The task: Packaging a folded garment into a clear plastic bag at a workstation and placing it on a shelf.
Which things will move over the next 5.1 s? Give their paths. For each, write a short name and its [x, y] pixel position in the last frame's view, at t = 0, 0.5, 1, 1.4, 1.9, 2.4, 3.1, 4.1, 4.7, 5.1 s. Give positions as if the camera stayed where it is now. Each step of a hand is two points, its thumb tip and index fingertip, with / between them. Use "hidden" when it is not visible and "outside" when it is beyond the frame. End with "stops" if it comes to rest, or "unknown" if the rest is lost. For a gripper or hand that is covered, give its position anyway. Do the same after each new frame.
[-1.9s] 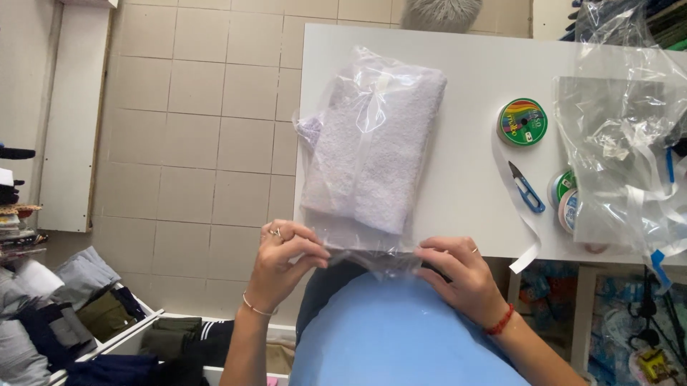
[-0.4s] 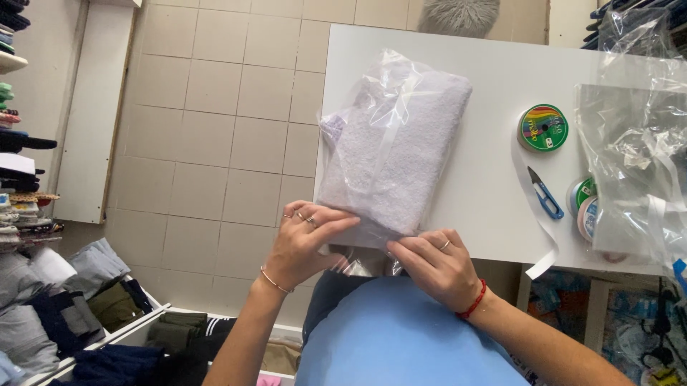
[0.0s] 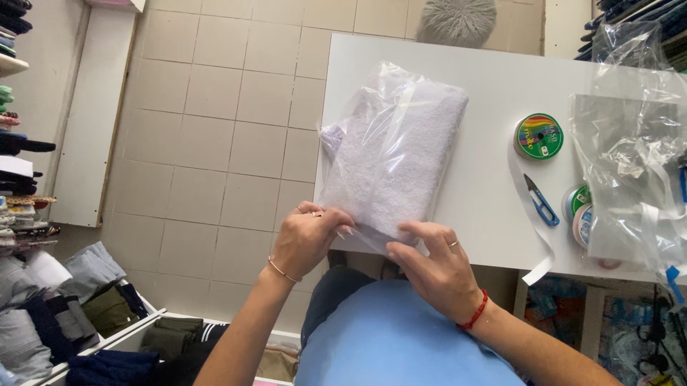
lilac folded garment in clear plastic bag: [394, 155] [397, 151] [405, 144] [416, 140] [447, 139] [451, 139] [461, 133] stops
left hand: [348, 224]/[348, 226] [354, 190]/[349, 188] [365, 174]/[356, 176] [370, 174]/[363, 177] [400, 173]/[391, 177] [404, 172]/[395, 174] [411, 167]/[398, 173] [411, 171]/[403, 174] stops
right hand: [394, 251]/[393, 246] [410, 221]/[406, 221] [426, 200]/[427, 199] [491, 194]/[488, 197] outside outside [470, 215]/[476, 199] outside outside outside

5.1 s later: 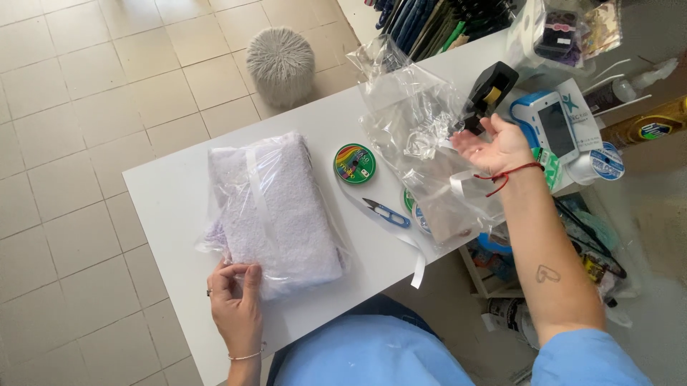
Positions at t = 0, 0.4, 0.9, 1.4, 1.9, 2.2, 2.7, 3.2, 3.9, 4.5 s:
lilac folded garment in clear plastic bag: [274, 216] [273, 216] [271, 214] [247, 227] [259, 216] [251, 229] [252, 234] [229, 286] [245, 275] [239, 257]
black tape dispenser: [488, 95] [488, 95] [475, 106] stops
left hand: [253, 268]/[251, 271] [253, 267]/[250, 269] [252, 265]/[249, 266] [245, 268]/[242, 271] [242, 270]/[239, 273] [215, 300]/[204, 289] [211, 351]/[229, 292] [272, 312]/[257, 286] [150, 315]/[136, 302] [194, 333]/[125, 296]
right hand: [494, 115]/[485, 121] [483, 122]/[475, 120] [484, 125]/[487, 123] [251, 303]/[224, 317] [258, 253]/[235, 244] [297, 238]/[284, 218] [317, 294]/[304, 237] [350, 238]/[342, 227] [295, 216]/[292, 192] [301, 241]/[301, 162]

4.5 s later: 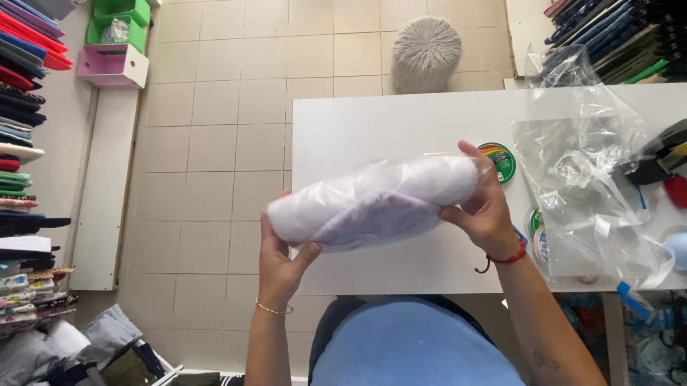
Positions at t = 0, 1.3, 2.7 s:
lilac folded garment in clear plastic bag: [376, 204] [149, 165] outside
left hand: [328, 246]/[286, 196] [66, 166]/[108, 160] outside
right hand: [434, 212]/[465, 143] [190, 158]/[211, 147] outside

